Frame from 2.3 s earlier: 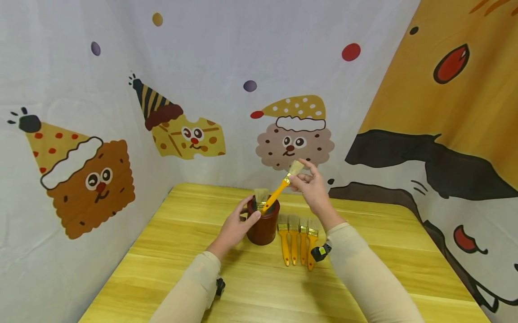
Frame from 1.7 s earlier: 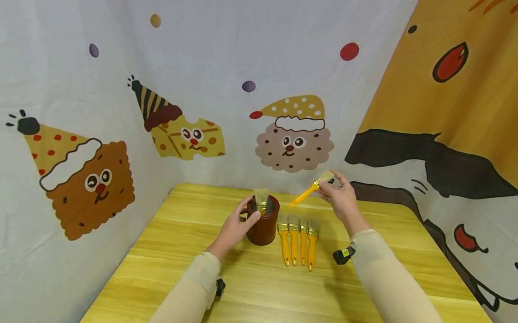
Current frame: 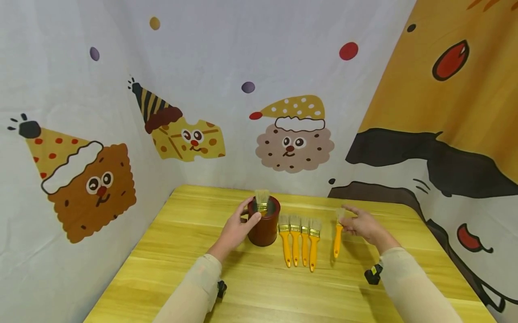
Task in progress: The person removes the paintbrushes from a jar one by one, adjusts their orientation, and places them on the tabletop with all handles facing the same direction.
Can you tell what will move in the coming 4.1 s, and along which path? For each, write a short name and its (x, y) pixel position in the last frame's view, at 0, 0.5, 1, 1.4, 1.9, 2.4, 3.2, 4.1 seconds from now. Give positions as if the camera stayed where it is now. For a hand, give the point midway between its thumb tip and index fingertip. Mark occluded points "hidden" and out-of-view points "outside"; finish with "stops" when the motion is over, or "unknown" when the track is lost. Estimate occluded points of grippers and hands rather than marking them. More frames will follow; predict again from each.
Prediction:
right hand: (342, 212) (339, 216) (338, 218) (338, 219) (337, 220) stops

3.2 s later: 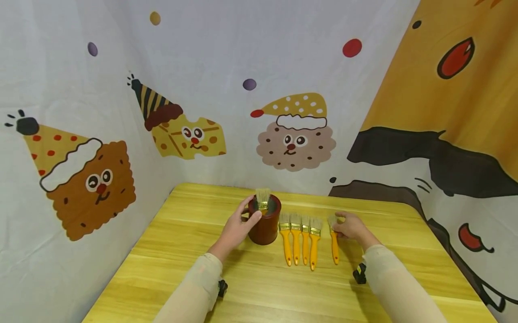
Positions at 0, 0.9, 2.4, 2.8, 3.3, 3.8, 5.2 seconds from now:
right hand: (338, 222) (335, 221) (334, 216) (327, 209) (313, 208) (310, 213) (274, 188)

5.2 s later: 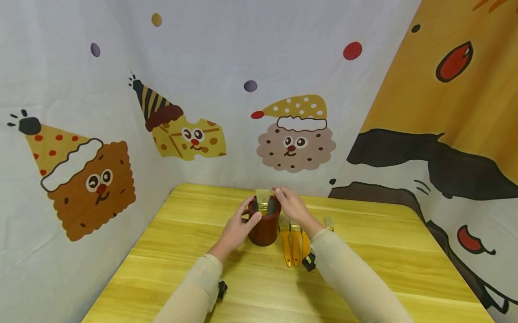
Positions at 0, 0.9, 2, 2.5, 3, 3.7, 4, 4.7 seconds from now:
narrow paintbrush with orange handle: (329, 230) (329, 230) (329, 230) (329, 230) (329, 230) (329, 230) (326, 241) (325, 240)
wide paintbrush with orange handle: (263, 207) (260, 205) (320, 185) (339, 212) (347, 238) (338, 245) (335, 245) (334, 245)
right hand: (274, 189) (259, 199) (335, 166) (350, 190) (354, 219) (345, 228) stops

